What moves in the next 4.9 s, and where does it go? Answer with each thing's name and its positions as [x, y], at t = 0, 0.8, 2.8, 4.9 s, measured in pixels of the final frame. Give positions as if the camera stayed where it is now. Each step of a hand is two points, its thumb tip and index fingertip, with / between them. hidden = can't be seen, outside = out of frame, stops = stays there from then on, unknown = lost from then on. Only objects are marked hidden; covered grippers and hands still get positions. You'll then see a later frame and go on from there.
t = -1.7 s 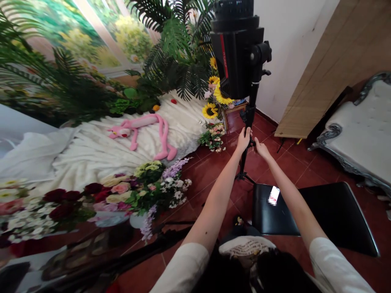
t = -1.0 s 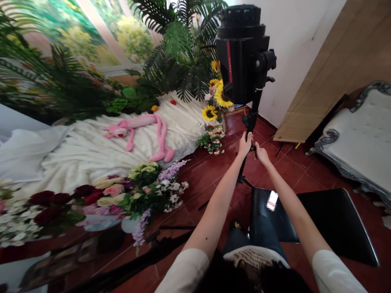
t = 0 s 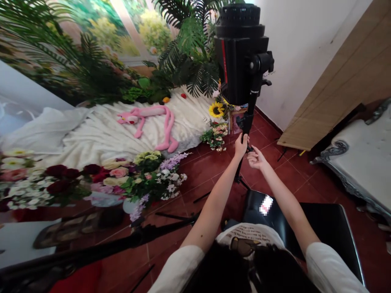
black studio strobe light on stand: [251, 104] [252, 105] [248, 120] [247, 128]
left hand: [246, 134]/[248, 139] [246, 134]/[248, 140] [241, 136]/[246, 141] [135, 247]/[144, 241]
right hand: [252, 147]/[257, 155] [246, 151]/[253, 153] [249, 146]/[253, 145] [216, 166]/[215, 172]

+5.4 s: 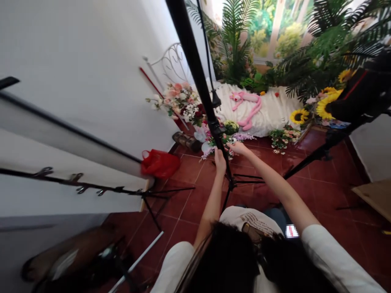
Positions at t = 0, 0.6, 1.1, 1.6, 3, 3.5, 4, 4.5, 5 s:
black dome reflector lamp on stand: [202, 85] [208, 87] [206, 85] [206, 80] [208, 74] [214, 100] stops
right hand: [226, 144]/[230, 153] [226, 150]/[224, 148] [220, 149]/[226, 151] [226, 146]/[228, 151] [203, 129]/[206, 124] [213, 149]/[217, 144] [220, 154]/[220, 144] [231, 149]/[227, 147] [228, 150]/[223, 147]

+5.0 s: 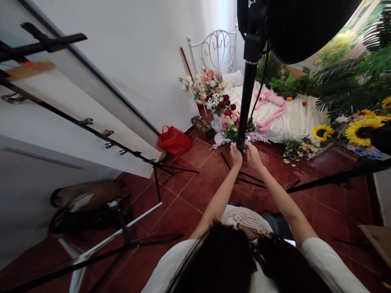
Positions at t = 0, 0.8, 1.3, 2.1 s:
black dome reflector lamp on stand: [247, 94] [245, 95] [246, 95] [239, 96]
left hand: [232, 143]/[239, 145] [232, 142]/[240, 145] [233, 142]/[240, 146] [243, 169]/[240, 166]
right hand: [246, 149]/[242, 144] [239, 142]/[243, 141] [245, 142]/[245, 144] [284, 161]/[285, 159]

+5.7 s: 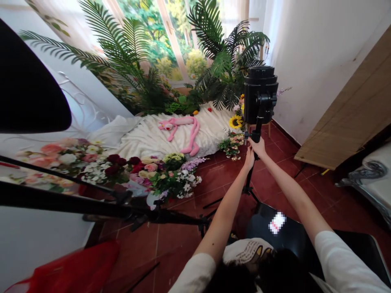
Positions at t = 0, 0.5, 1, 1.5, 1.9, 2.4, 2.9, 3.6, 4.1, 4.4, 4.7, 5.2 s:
black studio strobe light on stand: [259, 124] [260, 107] [259, 107] [259, 111] [260, 112] [259, 111] [261, 114] [267, 124] [266, 123] [271, 122] [156, 210] [156, 210]
left hand: [253, 146]/[254, 145] [255, 147]/[254, 145] [255, 148]/[255, 146] [255, 148]/[254, 145] [255, 147]/[254, 145] [256, 147]/[255, 145] [255, 147]/[254, 145] [255, 147]/[254, 144] [256, 147]/[255, 144] [250, 157]/[252, 155] [231, 203]/[232, 205] [168, 227]/[158, 218]
right hand: [247, 136]/[250, 137] [248, 126]/[251, 127] [253, 133]/[260, 126] [260, 161]/[258, 158] [258, 161]/[259, 154] [261, 159]/[258, 155] [261, 157]/[262, 155] [254, 156]/[263, 158] [255, 155]/[263, 157] [255, 153]/[262, 156] [258, 151]/[262, 157] [249, 157]/[251, 161]

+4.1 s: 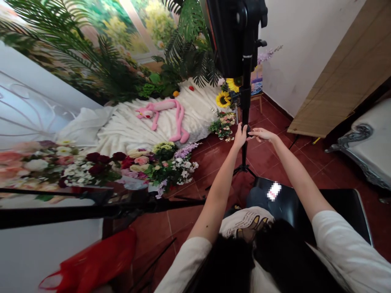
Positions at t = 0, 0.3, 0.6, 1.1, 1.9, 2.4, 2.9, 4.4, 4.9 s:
black dome reflector lamp on stand: [52, 215] [52, 215] [52, 215] [52, 215] [54, 167] [53, 166] [57, 168] [49, 169] [29, 158]
left hand: [246, 125]/[245, 122] [241, 136]/[244, 134] [228, 183]/[229, 185] [167, 214]/[155, 208] [149, 205]/[149, 197] [150, 205]/[151, 197] [151, 204]/[152, 196] unknown
right hand: [246, 133]/[254, 134] [246, 131]/[253, 134] [248, 128]/[254, 134] [240, 136]/[243, 140] [146, 189]/[154, 188] [147, 191]/[162, 192] [142, 193]/[162, 191] [139, 214]/[135, 207] [130, 215]/[131, 202]

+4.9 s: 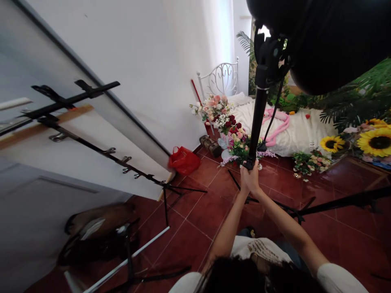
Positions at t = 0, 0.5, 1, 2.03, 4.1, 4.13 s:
black dome reflector lamp on stand: [258, 114] [257, 100] [256, 97] [252, 100] [256, 99] [256, 99]
right hand: [243, 165]/[246, 159] [244, 158]/[245, 152] [253, 172]/[250, 166] [252, 164]/[248, 164] [255, 158]/[251, 167] [255, 158]/[251, 167]

